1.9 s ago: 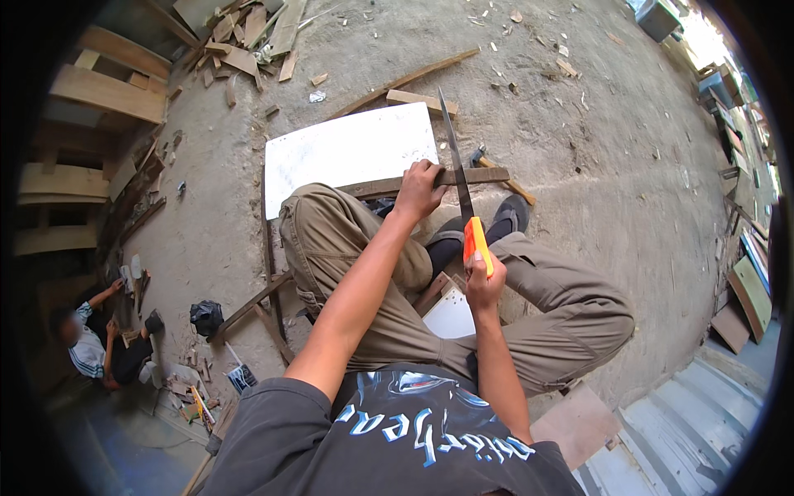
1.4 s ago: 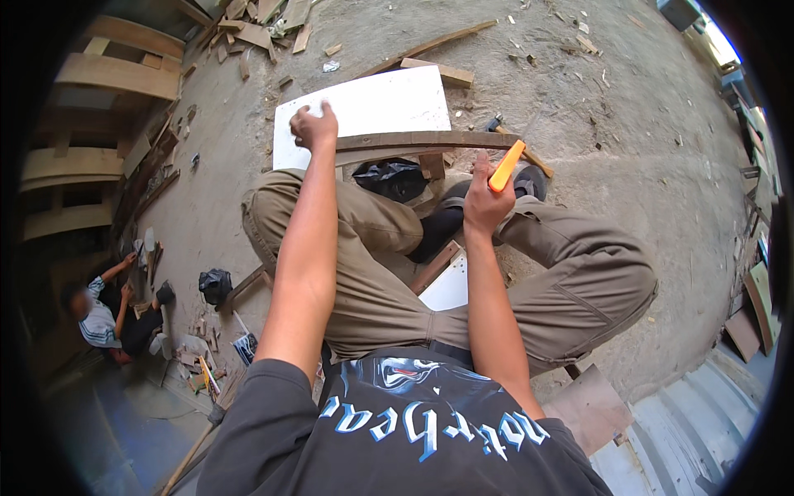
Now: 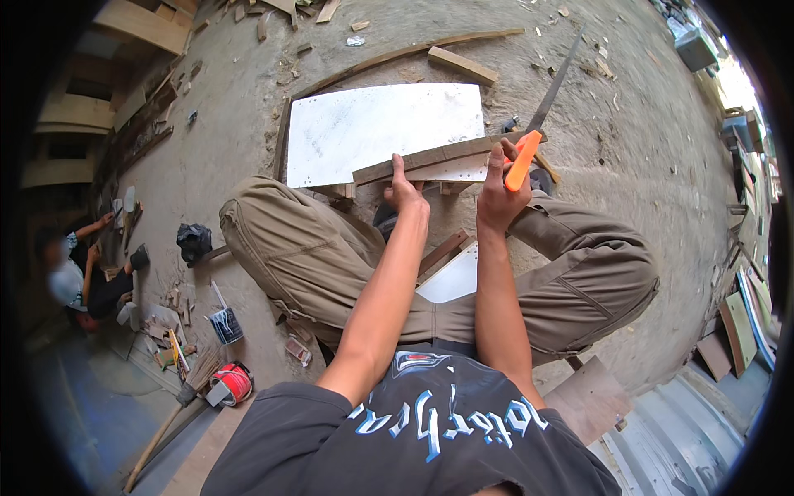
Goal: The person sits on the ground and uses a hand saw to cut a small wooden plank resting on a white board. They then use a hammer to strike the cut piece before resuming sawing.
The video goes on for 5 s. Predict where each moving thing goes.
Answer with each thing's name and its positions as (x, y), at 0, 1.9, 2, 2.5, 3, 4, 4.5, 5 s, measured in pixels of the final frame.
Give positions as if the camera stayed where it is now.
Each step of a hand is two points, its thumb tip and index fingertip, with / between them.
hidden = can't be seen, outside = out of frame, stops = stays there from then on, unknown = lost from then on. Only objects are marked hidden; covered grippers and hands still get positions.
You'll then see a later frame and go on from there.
hand saw with orange handle: (536, 124) (509, 174) (508, 171) (507, 172) (505, 196) (514, 211) (519, 240) (515, 212)
dark narrow wooden plank: (437, 155) (465, 152) (463, 152) (461, 155) (461, 156) (461, 142) (450, 133) (451, 130)
left hand: (396, 150)/(396, 163) (484, 155)/(478, 144) (482, 149)/(476, 143) (482, 137)/(470, 142) (475, 132)/(468, 139) (474, 122)/(468, 125) (470, 115)/(463, 118) (471, 114)/(464, 116)
right hand: (496, 150)/(502, 147) (500, 211)/(497, 224) (501, 212)/(499, 225) (501, 214)/(497, 224) (500, 240)/(497, 255) (512, 253)/(509, 266) (523, 279)/(518, 295) (513, 260)/(511, 274)

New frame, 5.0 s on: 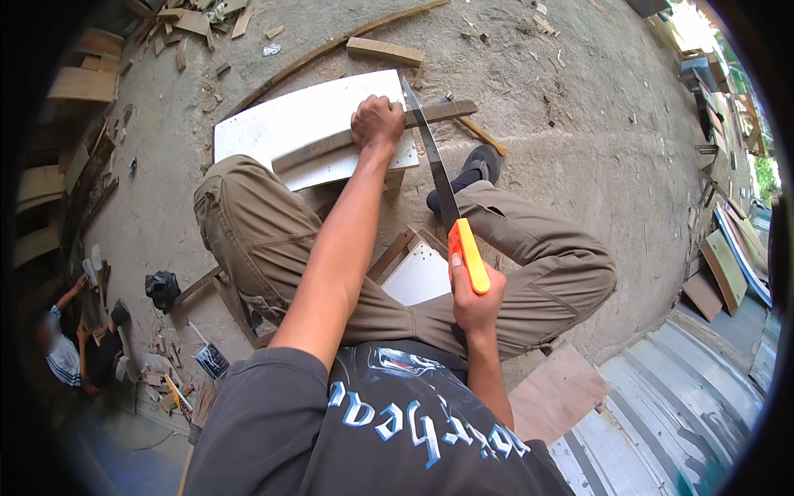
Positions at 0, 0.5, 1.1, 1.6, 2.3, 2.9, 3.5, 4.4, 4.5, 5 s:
hand saw with orange handle: (450, 213) (448, 227) (450, 229) (444, 182) (494, 124) (458, 128) (408, 121) stops
dark narrow wooden plank: (376, 130) (377, 133) (377, 129) (381, 130) (378, 128) (218, 120) (198, 89) (200, 104) (200, 105) (183, 117)
low bench with white board top: (315, 128) (315, 128) (315, 128) (315, 128) (315, 128) (314, 140) (299, 89) (284, 89) (284, 89) (274, 87)
black plastic bag: (337, 202) (337, 202) (337, 202) (337, 202) (337, 202) (337, 202) (337, 202) (337, 202) (337, 202) (297, 165)
left hand: (393, 109)/(388, 112) (395, 109)/(389, 112) (396, 105)/(391, 109) (398, 108)/(393, 112) (392, 133)/(382, 116) (230, 145)/(220, 149) (214, 115)/(205, 130) (211, 122)/(197, 130) (212, 120)/(198, 128) (198, 133)/(191, 138)
right hand: (455, 266)/(456, 279) (451, 271)/(450, 284) (453, 269)/(453, 278) (445, 233)/(450, 254) (476, 161)/(472, 174) (439, 151)/(454, 143) (391, 59)/(397, 65) (330, 152)/(334, 132) (334, 165)/(339, 145) (328, 169)/(320, 160)

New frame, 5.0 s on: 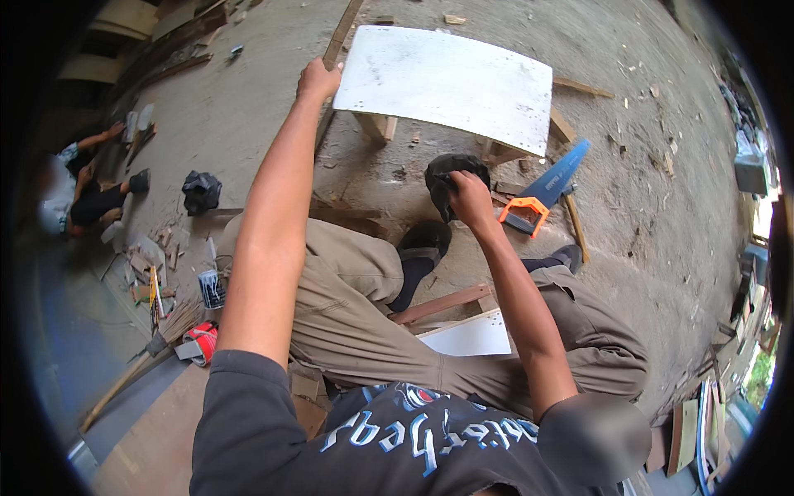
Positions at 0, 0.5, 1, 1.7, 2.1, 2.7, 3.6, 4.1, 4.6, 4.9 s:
hand saw with orange handle: (546, 191) (546, 191) (546, 194) (584, 216) (572, 246) (602, 250) (603, 240) (597, 231) (582, 248) (601, 194)
dark narrow wooden plank: (337, 40) (285, 103) (412, 101) (517, 129) (523, 135) (526, 131) (533, 133) (511, 133) (506, 138) (511, 148)
black plastic bag: (452, 181) (342, 166) (348, 148) stops
left hand: (346, 66)/(333, 65) (280, 131)/(263, 136) (386, 126)/(363, 111) (535, 149)/(526, 123) (549, 154)/(529, 127) (570, 200)/(552, 194) (581, 172)/(561, 179) (533, 121)/(520, 123) (522, 117)/(515, 121) (530, 124)/(523, 129)
right hand: (454, 189)/(451, 177) (381, 179)/(370, 161) (506, 224)/(517, 208) (558, 222)/(561, 222) (559, 258)/(546, 258) (598, 284)/(590, 270) (568, 254)/(567, 261) (561, 266)/(557, 272) (552, 299)/(555, 303) (574, 236)/(572, 240)

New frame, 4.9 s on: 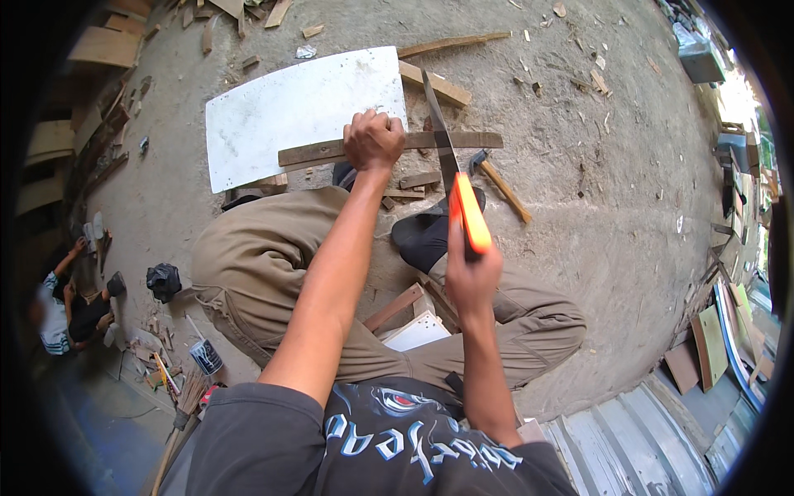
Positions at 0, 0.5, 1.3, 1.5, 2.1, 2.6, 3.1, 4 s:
hand saw with orange handle: (457, 180) (451, 192) (469, 170) (519, 151) (522, 163) (516, 170) stops
dark narrow wooden plank: (391, 143) (388, 143) (389, 135) (383, 135) (380, 130) (379, 144) (374, 121) (376, 128)
short light wooden block: (435, 84) (435, 84) (435, 84) (435, 84) (435, 84) (418, 77) (434, 110) (408, 151)
left hand: (386, 118)/(383, 126) (385, 120)/(382, 126) (384, 115)/(381, 124) (385, 110)/(377, 121) (374, 143)/(352, 121) (377, 168)/(360, 119) (332, 144)/(349, 109) (338, 149)/(350, 119)
right hand: (451, 232)/(454, 234) (447, 241)/(450, 246) (459, 224)/(462, 229) (489, 191)/(495, 195) (483, 146)/(500, 135) (442, 101)/(445, 84) (444, 145)/(445, 127) (412, 164)/(403, 142)

